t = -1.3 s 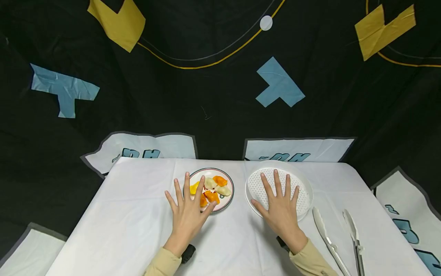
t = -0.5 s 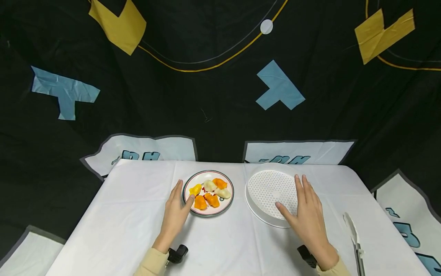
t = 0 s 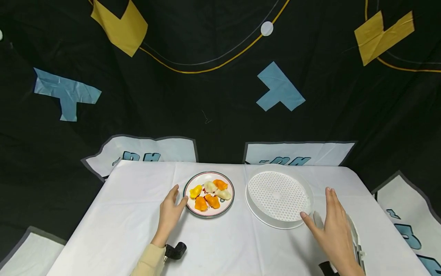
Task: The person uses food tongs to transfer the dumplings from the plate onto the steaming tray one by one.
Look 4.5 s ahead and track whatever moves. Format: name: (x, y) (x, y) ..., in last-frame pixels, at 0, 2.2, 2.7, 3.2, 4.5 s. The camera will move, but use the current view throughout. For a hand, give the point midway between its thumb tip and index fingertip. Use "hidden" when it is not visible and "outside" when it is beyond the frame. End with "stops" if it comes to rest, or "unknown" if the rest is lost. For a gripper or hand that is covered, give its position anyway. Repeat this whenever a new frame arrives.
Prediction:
white and metal food tongs: (358, 251) (358, 251) (358, 251) (345, 250) (333, 221)

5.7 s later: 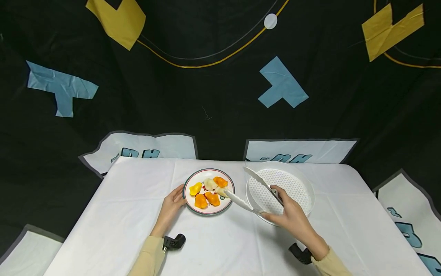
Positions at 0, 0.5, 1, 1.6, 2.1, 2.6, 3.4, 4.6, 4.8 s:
white and metal food tongs: (267, 204) (249, 209) (244, 209) (242, 207) (243, 206) (248, 203) (278, 191) (314, 189) (316, 190)
orange dumpling: (212, 199) (212, 199) (212, 199) (211, 198) (210, 198) (214, 196) (242, 181) (278, 178) (281, 180)
right hand: (261, 199) (240, 205) (235, 205) (233, 203) (234, 203) (241, 200) (270, 187) (304, 184) (306, 184)

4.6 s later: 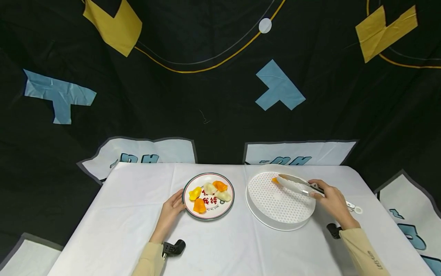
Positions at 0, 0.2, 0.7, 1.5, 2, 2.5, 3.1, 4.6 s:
white and metal food tongs: (314, 192) (316, 192) (320, 194) (303, 190) (279, 193) (258, 198) (252, 201) (276, 194)
white dumpling: (223, 196) (223, 196) (223, 196) (223, 196) (223, 196) (223, 196) (223, 196) (241, 186)
right hand: (304, 186) (306, 187) (309, 188) (293, 185) (269, 189) (250, 195) (243, 198) (266, 190)

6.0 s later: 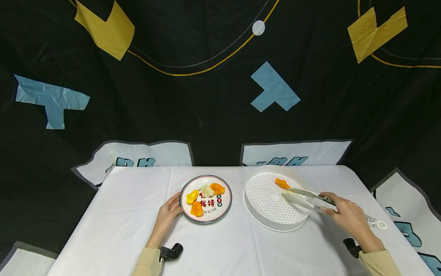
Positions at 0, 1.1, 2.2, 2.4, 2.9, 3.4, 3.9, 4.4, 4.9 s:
white and metal food tongs: (327, 207) (316, 200) (258, 192) (254, 191) (249, 191) (248, 190) (250, 191) (260, 189) (279, 186)
orange dumpling: (218, 189) (218, 189) (218, 189) (218, 189) (218, 189) (216, 189) (218, 190) (223, 187) (239, 180)
right hand: (315, 200) (303, 194) (248, 189) (243, 188) (239, 188) (237, 188) (242, 188) (251, 186) (270, 181)

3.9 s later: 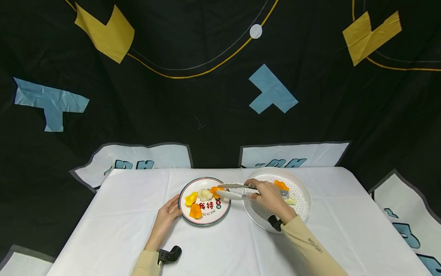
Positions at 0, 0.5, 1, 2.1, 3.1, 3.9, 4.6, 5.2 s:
white and metal food tongs: (249, 192) (259, 191) (277, 187) (300, 190) (300, 188) (267, 185) (234, 194) (232, 197)
orange dumpling: (216, 192) (222, 188) (238, 182) (263, 182) (267, 186) stops
right hand: (241, 189) (250, 188) (269, 183) (290, 184) (290, 184) (256, 181) (226, 190) (223, 194)

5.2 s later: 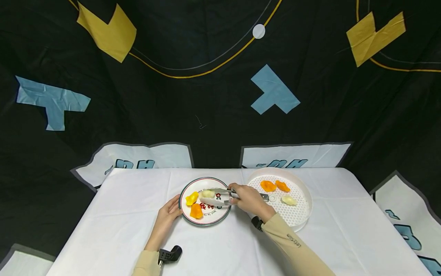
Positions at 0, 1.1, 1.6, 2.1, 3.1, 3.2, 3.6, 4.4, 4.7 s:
white and metal food tongs: (233, 197) (263, 192) (284, 192) (290, 198) (290, 196) (288, 195) (278, 194) (236, 208) (230, 213)
white dumpling: (207, 194) (232, 185) (254, 182) (261, 188) (258, 193) stops
right hand: (224, 194) (252, 189) (274, 188) (279, 194) (278, 192) (277, 191) (267, 190) (227, 203) (221, 209)

